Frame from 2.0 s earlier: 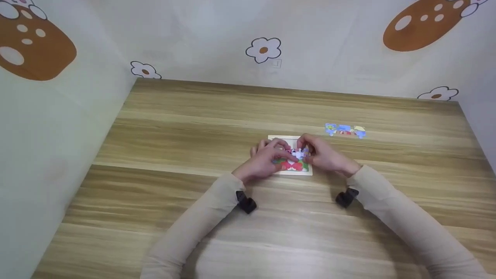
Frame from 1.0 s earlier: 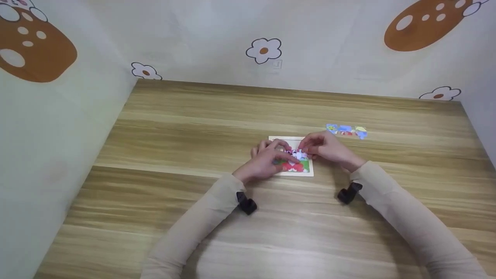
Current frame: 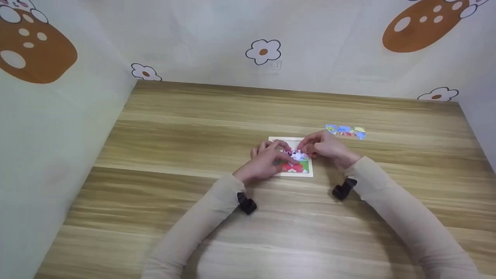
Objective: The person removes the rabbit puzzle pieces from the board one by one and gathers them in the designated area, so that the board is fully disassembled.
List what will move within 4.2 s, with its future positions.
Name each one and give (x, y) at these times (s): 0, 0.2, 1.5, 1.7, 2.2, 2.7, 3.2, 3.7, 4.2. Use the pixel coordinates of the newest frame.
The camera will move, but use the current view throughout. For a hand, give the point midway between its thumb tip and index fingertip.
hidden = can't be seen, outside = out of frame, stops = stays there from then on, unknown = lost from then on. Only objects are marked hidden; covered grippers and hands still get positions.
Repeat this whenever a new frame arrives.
white and light blue puzzle piece: (301, 157) (301, 156) (301, 155) (306, 154) (323, 151) (338, 149) (355, 146) (367, 142) (362, 145)
right hand: (300, 153) (299, 153) (299, 151) (303, 150) (319, 148) (336, 146) (353, 143) (364, 139) (361, 140)

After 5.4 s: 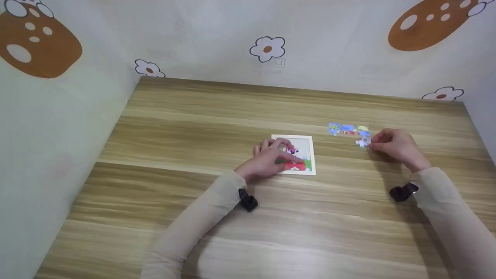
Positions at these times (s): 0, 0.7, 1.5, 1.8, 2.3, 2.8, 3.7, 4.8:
rabbit face puzzle piece: (293, 151) (293, 151) (293, 151) (293, 151) (293, 151) (294, 153) (295, 153) (318, 148)
left hand: (294, 167) (292, 166) (282, 168) stops
right hand: (368, 147) (363, 143) (328, 148) (312, 151) (294, 153) (291, 157) (293, 152) (317, 143)

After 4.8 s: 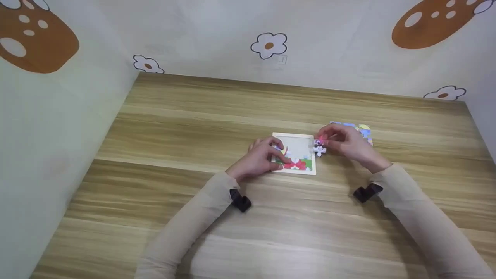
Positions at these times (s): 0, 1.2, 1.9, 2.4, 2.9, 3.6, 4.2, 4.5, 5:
rabbit face puzzle piece: (319, 146) (353, 140) stops
left hand: (282, 168) (282, 168) (283, 168) (282, 168) (282, 168) (274, 163) stops
right hand: (318, 142) (351, 137) (351, 137) (351, 136) (345, 138) (314, 147) (296, 151) (289, 151) (285, 155)

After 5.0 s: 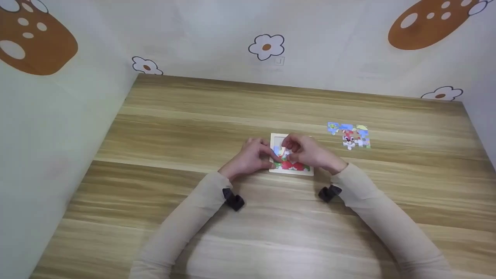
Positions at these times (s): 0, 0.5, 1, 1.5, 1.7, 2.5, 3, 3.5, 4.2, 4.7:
blue and yellow puzzle piece: (279, 151) (280, 152) (279, 151) (279, 151) (280, 151) (280, 150) (285, 149) (304, 145) (327, 136) (334, 139)
right hand: (283, 155) (281, 152) (280, 151) (282, 150) (281, 150) (281, 149) (288, 148) (306, 143) (329, 135) (336, 137)

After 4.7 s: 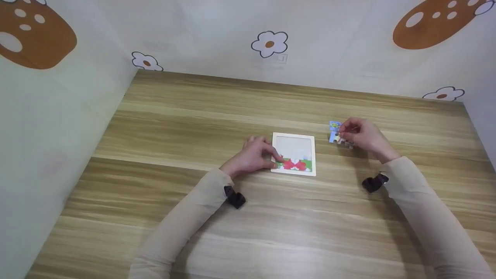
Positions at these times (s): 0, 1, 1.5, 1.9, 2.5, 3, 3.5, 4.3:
left hand: (275, 167) (275, 167) (275, 167) (276, 167) (286, 165) stops
right hand: (338, 136) (336, 137) (337, 137) (334, 142) (319, 154) (310, 161) (305, 166) (306, 166)

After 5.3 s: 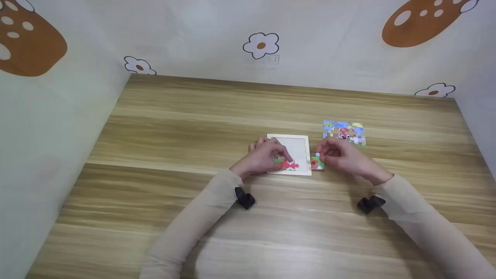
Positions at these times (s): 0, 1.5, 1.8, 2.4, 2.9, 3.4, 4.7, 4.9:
green and red corner puzzle piece: (317, 163) (347, 163) (353, 162) (363, 155) stops
right hand: (316, 159) (345, 157) (352, 156) (363, 150) stops

